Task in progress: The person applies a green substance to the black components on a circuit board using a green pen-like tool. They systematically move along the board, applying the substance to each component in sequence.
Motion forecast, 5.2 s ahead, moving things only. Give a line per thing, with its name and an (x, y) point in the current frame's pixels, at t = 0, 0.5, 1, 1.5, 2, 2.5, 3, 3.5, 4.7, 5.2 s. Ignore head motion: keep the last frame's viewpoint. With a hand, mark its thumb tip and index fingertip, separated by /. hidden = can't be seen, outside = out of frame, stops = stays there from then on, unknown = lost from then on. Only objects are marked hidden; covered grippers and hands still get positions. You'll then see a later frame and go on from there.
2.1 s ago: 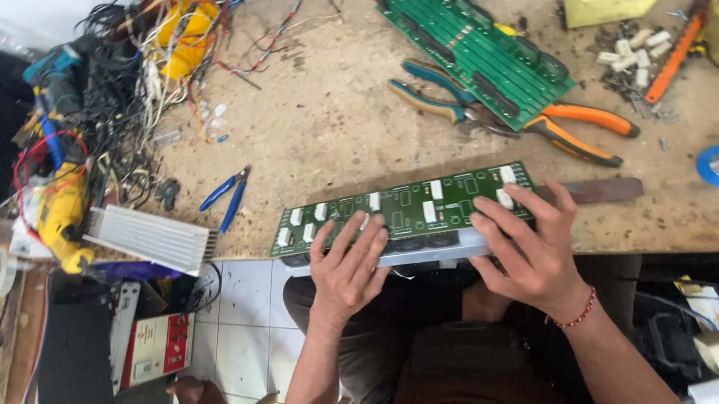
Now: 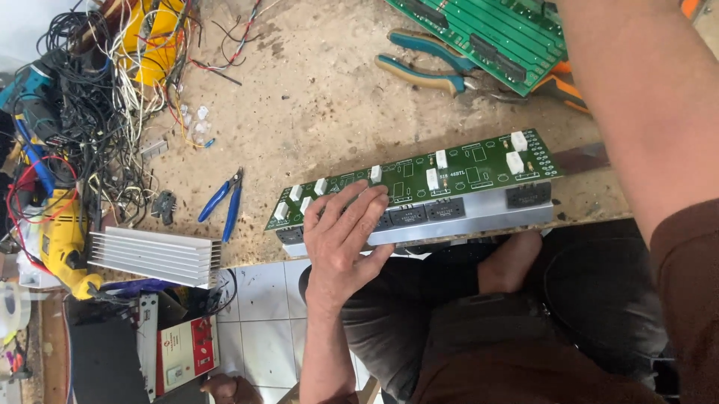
long green circuit board on aluminium heatsink: (413, 195) (410, 197) (401, 202) (405, 202) (404, 201) (403, 201) (404, 202) (403, 206) (394, 204) (395, 203)
green pen: hidden hidden hidden (612, 98) (606, 106) (587, 119) (573, 110) (701, 132) (626, 227) (579, 244)
left hand: (395, 239)/(388, 198) (384, 226)/(387, 195) (383, 237)/(384, 194) (383, 236)/(385, 193) (382, 237)/(384, 190) (382, 239)/(385, 192) (404, 234)/(392, 184) (486, 239)/(476, 180) (458, 208)/(511, 190) (468, 204)/(511, 190)

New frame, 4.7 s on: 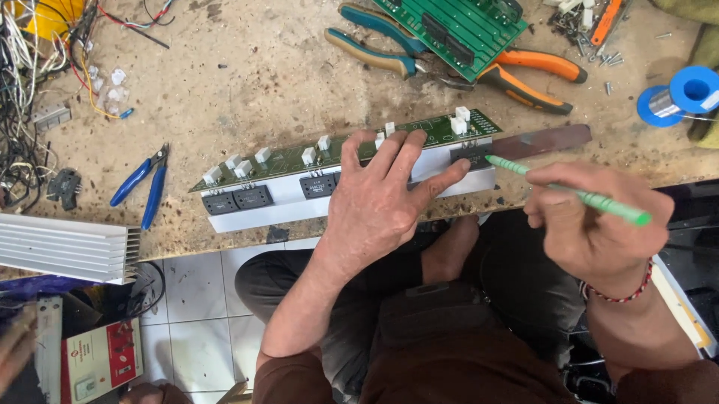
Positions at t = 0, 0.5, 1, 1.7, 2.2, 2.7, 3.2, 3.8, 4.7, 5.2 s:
green pen: (567, 189) (526, 207) (532, 204) (539, 195) (628, 181) (595, 189) (560, 183) (497, 208) (514, 200) (491, 217)
left hand: (412, 178)/(465, 156) (423, 171)/(466, 156) (420, 169)/(468, 153) (434, 168)/(470, 152) (427, 172)/(467, 152) (426, 164)/(472, 152) (453, 172)/(450, 156) (453, 172)/(427, 147) (452, 170)/(433, 149) (451, 172)/(433, 148)
right hand: (545, 183)/(536, 172) (487, 172)/(496, 163) (488, 165)/(499, 157) (493, 162)/(501, 155) (542, 151)/(547, 145) (509, 165)/(512, 156) (479, 164)/(485, 158) (460, 170)/(468, 164) (471, 174)/(464, 164) (492, 168)/(464, 168)

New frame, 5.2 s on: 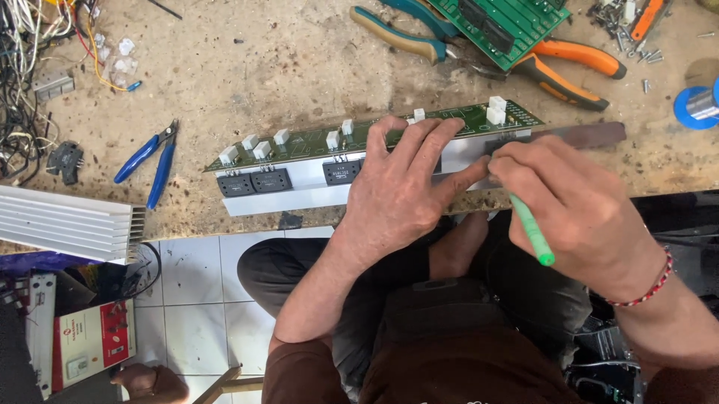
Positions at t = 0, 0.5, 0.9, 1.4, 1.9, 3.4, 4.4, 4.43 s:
green pen: (524, 217) (543, 195) (544, 193) (548, 196) (648, 186) (558, 203) (545, 201) (546, 201)
left hand: (482, 167)/(467, 141) (476, 163)/(485, 148) (476, 162)/(488, 147) (472, 161)/(493, 150) (471, 159)/(494, 150) (479, 163)/(485, 148) (481, 165)/(489, 142) (480, 165)/(489, 142)
right hand: (528, 165)/(498, 164) (515, 155)/(506, 160) (510, 154)/(506, 158) (506, 155)/(508, 158) (569, 154)/(586, 147) (509, 161)/(509, 161) (490, 157)/(515, 161) (490, 157)/(515, 162)

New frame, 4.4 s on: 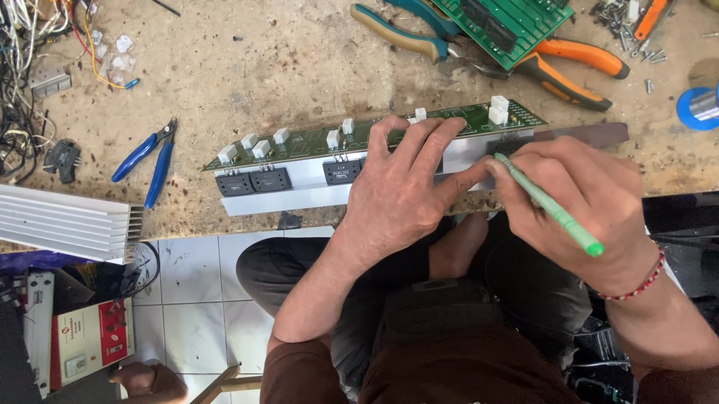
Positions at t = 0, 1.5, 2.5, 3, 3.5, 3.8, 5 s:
green pen: (547, 203) (612, 202) (644, 189) (575, 221) (592, 207) (668, 193) (559, 181)
left hand: (481, 166)/(490, 144) (474, 162)/(492, 149) (478, 160)/(499, 152) (474, 161)/(491, 158) (472, 163)/(492, 155) (479, 163)/(491, 151) (413, 177)/(419, 159)
right hand: (490, 158)/(516, 163) (520, 165)/(524, 159) (546, 160)/(559, 150) (530, 164)/(538, 163) (528, 164)/(536, 160) (617, 159)/(638, 164) (507, 114)/(514, 119)

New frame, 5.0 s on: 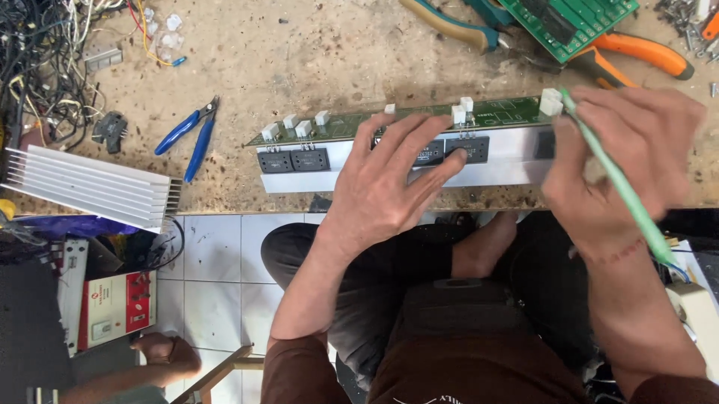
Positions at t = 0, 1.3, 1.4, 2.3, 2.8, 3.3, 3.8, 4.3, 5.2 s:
green pen: (616, 176) (513, 201) (517, 204) (546, 190) (537, 193) (534, 193) (607, 192) (571, 191) (572, 195)
left hand: (454, 166)/(464, 146) (455, 156)/(448, 134) (455, 154)/(448, 136) (452, 154)/(455, 142) (454, 155)/(452, 138) (455, 153)/(454, 143) stops
right hand: (565, 104)/(572, 109) (485, 163)/(488, 152) (488, 163)/(491, 156) (499, 150)/(495, 149) (497, 154)/(490, 149) (493, 154)/(490, 150) (546, 165)/(547, 147) (502, 159)/(502, 150) (493, 159)/(495, 152)

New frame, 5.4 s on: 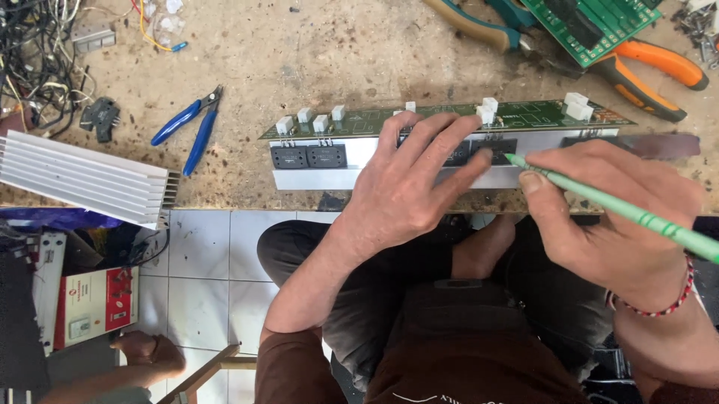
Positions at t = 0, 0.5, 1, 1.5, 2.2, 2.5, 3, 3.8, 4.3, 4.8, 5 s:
long green circuit board on aluminium heatsink: (445, 144) (443, 144) (439, 147) (439, 145) (434, 147) (431, 148) (431, 147) (441, 144) stops
green pen: (615, 204) (587, 194) (588, 190) (588, 192) (576, 182) (555, 185) (528, 198) (534, 195) (535, 192) (536, 193) (532, 197)
left hand: (476, 163)/(485, 146) (474, 177)/(467, 141) (477, 167)/(469, 150) (488, 172)/(486, 154) (491, 166)/(469, 138) (484, 168)/(478, 145) (468, 177)/(478, 157) (483, 166)/(471, 134) (481, 166)/(470, 129) stops
right hand: (526, 167)/(534, 156) (518, 167)/(518, 150) (514, 165)/(515, 148) (512, 171)/(514, 146) (504, 164)/(510, 150) (494, 167)/(497, 152) (484, 169)/(487, 170) (488, 161)/(486, 162) (487, 166)/(484, 160) stops

